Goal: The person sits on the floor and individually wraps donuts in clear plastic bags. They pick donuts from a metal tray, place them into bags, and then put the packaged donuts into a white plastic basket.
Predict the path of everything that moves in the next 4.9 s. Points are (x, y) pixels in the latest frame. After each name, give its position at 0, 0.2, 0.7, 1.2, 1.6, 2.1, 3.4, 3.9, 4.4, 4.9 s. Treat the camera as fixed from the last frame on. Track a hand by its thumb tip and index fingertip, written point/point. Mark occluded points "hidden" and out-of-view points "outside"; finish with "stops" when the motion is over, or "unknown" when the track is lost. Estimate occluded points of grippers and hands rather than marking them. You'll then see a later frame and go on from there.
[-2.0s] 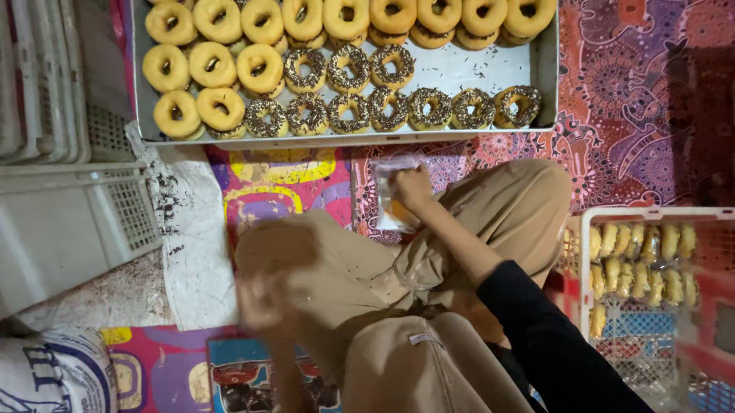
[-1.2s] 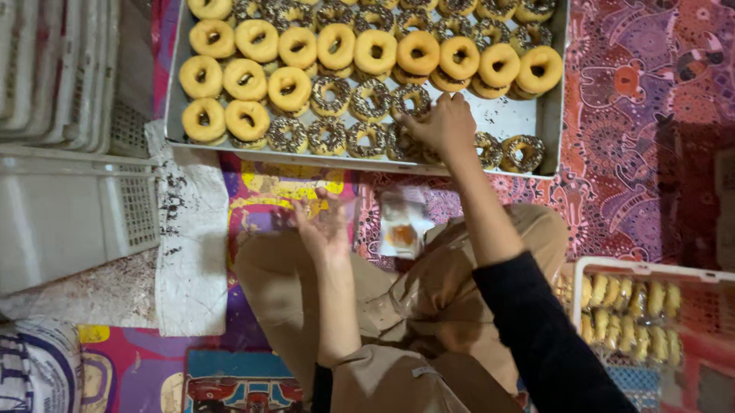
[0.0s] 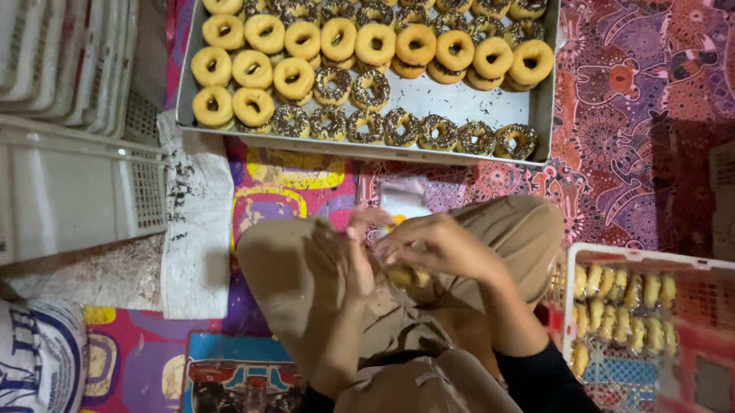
chocolate sprinkle donut: (408, 273) (430, 271) (386, 261) (392, 256) (374, 259) (315, 246) (348, 199) stops
chocolate sprinkle donut: (401, 126) (401, 126) (401, 126) (401, 126) (401, 126) (401, 126) (401, 126) (394, 192) (354, 194) (427, 272)
clear plastic bag with yellow logo: (405, 268) (427, 268) (388, 262) (392, 258) (375, 260) (315, 247) (348, 199) stops
clear plastic bag with yellow logo: (403, 202) (403, 202) (403, 202) (403, 202) (403, 202) (403, 202) (331, 206) (346, 199) (348, 191) (427, 268)
left hand: (368, 227)/(369, 223) (398, 252)/(396, 246) (384, 279)/(383, 268) (384, 273)/(379, 273) (355, 264)/(355, 252) (301, 245)/(297, 250) (310, 198)/(320, 193) (313, 192)/(326, 181) (360, 202)/(350, 170) (409, 248)/(397, 245)
right hand: (399, 250)/(386, 239) (437, 233)/(425, 218) (421, 256)/(431, 250) (410, 287)/(395, 279) (498, 214)/(503, 204) (336, 246)/(336, 256) (420, 152)/(415, 118) (412, 205)/(418, 177) (380, 215)/(380, 197) (439, 229)/(428, 218)

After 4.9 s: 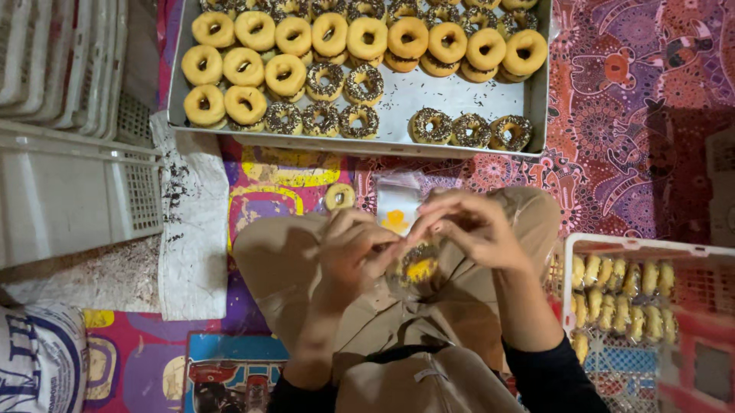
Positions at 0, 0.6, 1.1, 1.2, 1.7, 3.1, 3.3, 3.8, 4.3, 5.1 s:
chocolate sprinkle donut: (418, 266) (366, 258) (313, 251) (313, 257) (337, 199) hidden hidden (337, 197) stops
chocolate sprinkle donut: (431, 126) (431, 126) (431, 126) (431, 126) (431, 126) (359, 204) (345, 191) (409, 244) (395, 249) (321, 251)
clear plastic bag with yellow logo: (417, 263) (365, 258) (312, 249) (312, 255) (336, 197) hidden hidden (337, 197) stops
clear plastic bag with yellow logo: (397, 206) (397, 206) (397, 206) (397, 206) (394, 211) (344, 190) (343, 187) (412, 249) (396, 248) (320, 243)
left hand: (401, 244)/(388, 241) (347, 241)/(342, 227) (299, 241)/(276, 235) (296, 251)/(272, 248) (342, 202)/(329, 191) (314, 195)/(330, 176) (327, 188)/(331, 160) (373, 223)/(377, 215) (396, 251)/(387, 246) (306, 231)/(303, 232)
right hand: (429, 223)/(417, 212) (483, 192)/(486, 182) (333, 245)/(332, 257) (342, 252)/(344, 265) (400, 208)/(398, 206) (377, 216)/(384, 194) (363, 211)/(366, 187) (410, 215)/(400, 204) (403, 241)/(396, 230) (462, 194)/(465, 191)

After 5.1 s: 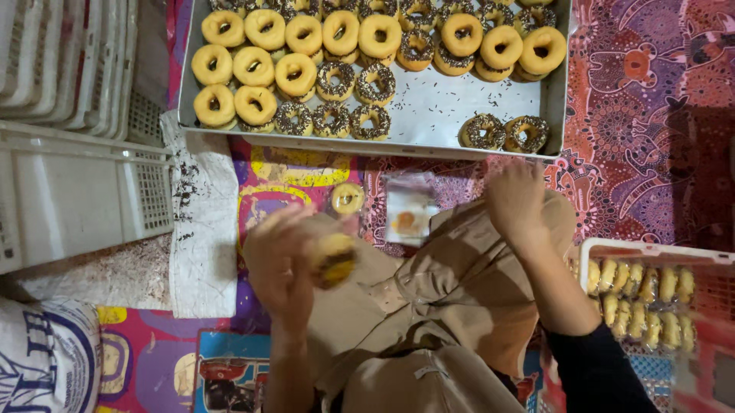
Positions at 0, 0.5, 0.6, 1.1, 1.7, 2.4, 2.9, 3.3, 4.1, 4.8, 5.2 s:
chocolate sprinkle donut: hidden hidden hidden (345, 208) (486, 309) hidden hidden hidden hidden hidden hidden
chocolate sprinkle donut: (347, 198) (347, 198) (347, 198) (346, 197) (507, 286) hidden hidden hidden hidden hidden hidden
chocolate sprinkle donut: (332, 258) (327, 242) (327, 249) (345, 193) (489, 276) hidden hidden hidden hidden hidden hidden
clear plastic bag with yellow logo: hidden hidden hidden (345, 208) (486, 309) hidden hidden hidden hidden hidden hidden
clear plastic bag with yellow logo: (347, 198) (347, 198) (347, 198) (346, 197) (507, 286) hidden hidden hidden hidden hidden hidden
clear plastic bag with yellow logo: (332, 258) (327, 240) (326, 246) (345, 191) (503, 271) hidden hidden hidden hidden hidden hidden
clear plastic bag with yellow logo: (409, 211) (409, 211) (409, 211) (409, 211) (409, 211) (409, 211) (409, 211) (409, 211) (409, 211) (410, 209) (422, 198)
left hand: (317, 235)/(314, 236) (312, 240)/(308, 251) (315, 248)/(310, 255) (335, 196)/(331, 190) (476, 319)/(466, 247) (429, 251)/(431, 228) (374, 239)/(381, 226) (382, 239)/(386, 225) (368, 246)/(375, 232) (411, 237)/(409, 227) (438, 207)/(436, 195)
right hand: (476, 195)/(479, 192) (344, 242)/(347, 256) (347, 247)/(354, 263) (356, 203)/(363, 199) (467, 321)/(488, 274) (599, 333)/(644, 341) (704, 355)/(661, 321) (713, 397)/(692, 372) (619, 353)/(585, 336) (410, 206)/(410, 196) (429, 219)/(423, 203)

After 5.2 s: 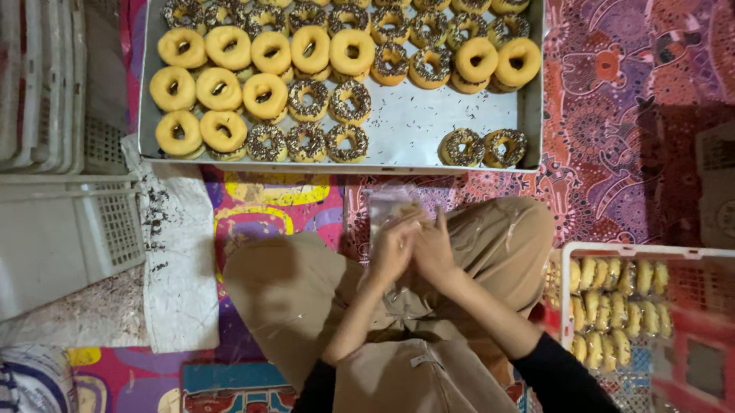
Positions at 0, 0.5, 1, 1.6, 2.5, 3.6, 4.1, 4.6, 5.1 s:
chocolate sprinkle donut: (349, 102) (343, 97) (372, 208) (370, 242) (375, 301) (341, 205) stops
chocolate sprinkle donut: (462, 148) (462, 148) (462, 148) (462, 148) (462, 148) (462, 148) (462, 148) (449, 125) (375, 227)
clear plastic bag with yellow logo: (399, 215) (298, 226) (326, 214) (362, 240) (379, 295) (341, 205) stops
clear plastic bag with yellow logo: hidden (386, 233) (386, 233) (386, 233) (386, 233) (386, 220) (401, 212) (340, 206) (363, 222)
left hand: (415, 224)/(412, 212) (270, 220)/(283, 214) (291, 214)/(308, 186) (341, 250)/(319, 223) (366, 311)/(361, 306) (349, 204)/(332, 190) (373, 208)/(383, 202) (311, 201)/(330, 192) (343, 220)/(339, 187)
right hand: (407, 236)/(399, 220) (334, 119)/(375, 99) (379, 220)/(388, 185) (383, 260)/(377, 246) (452, 239)/(467, 216) (389, 224)/(391, 219) (413, 254)/(402, 227) (463, 155)/(459, 117) (383, 251)/(387, 218)

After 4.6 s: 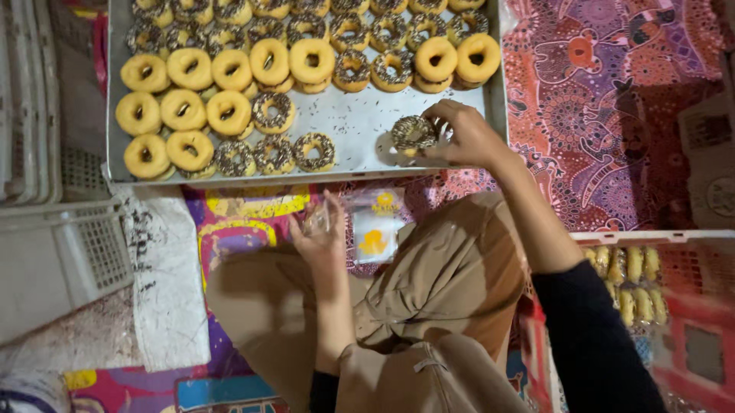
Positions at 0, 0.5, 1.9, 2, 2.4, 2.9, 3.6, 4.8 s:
chocolate sprinkle donut: (412, 134) (346, 238) (337, 323) (322, 325) (281, 274) (312, 224) stops
clear plastic bag with yellow logo: (318, 220) (332, 233) (334, 328) (320, 329) (280, 274) (312, 224) stops
clear plastic bag with yellow logo: (382, 203) (382, 203) (382, 203) (382, 203) (382, 203) (380, 210) (369, 215) (364, 225)
left hand: (289, 217)/(307, 207) (313, 233)/(310, 201) (329, 340)/(327, 332) (305, 315)/(302, 300) (276, 290)/(264, 290) (297, 229)/(290, 227) (350, 211)/(340, 200) (340, 258)/(330, 249)
right hand: (425, 162)/(418, 126) (350, 259)/(353, 227) (448, 215)/(458, 199) (435, 236)/(441, 224) (309, 278)/(311, 284) (393, 191)/(393, 194) (390, 200)/(388, 194) (374, 207)/(375, 202)

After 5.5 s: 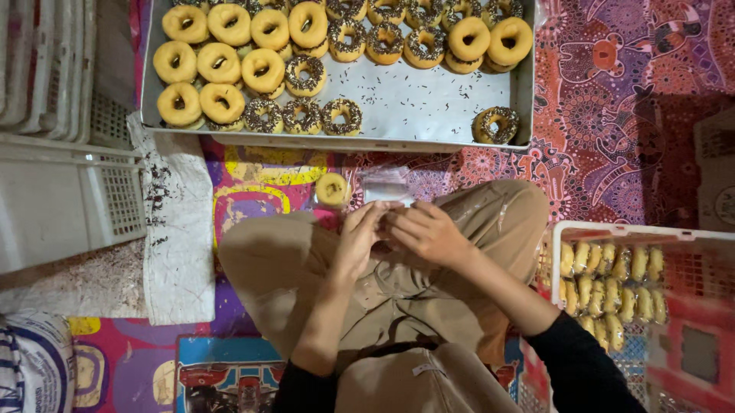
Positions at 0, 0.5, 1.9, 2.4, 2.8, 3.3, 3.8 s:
chocolate sprinkle donut: (495, 126) (495, 126) (350, 205) (402, 269) (373, 242) (307, 229) (322, 213)
clear plastic bag with yellow logo: (388, 220) (404, 192) (341, 205) (396, 267) (369, 245) (301, 228) (318, 210)
left hand: (377, 203)/(394, 205) (377, 218)/(365, 186) (350, 209)/(343, 177) (381, 254)/(374, 248) (356, 268)/(353, 258) (280, 208)/(280, 217) (307, 221)/(302, 228)
right hand: (396, 236)/(390, 219) (391, 243)/(390, 200) (379, 219)/(379, 203) (411, 232)/(400, 229) (395, 241)/(390, 229) (324, 221)/(325, 203) (329, 220)/(341, 224)

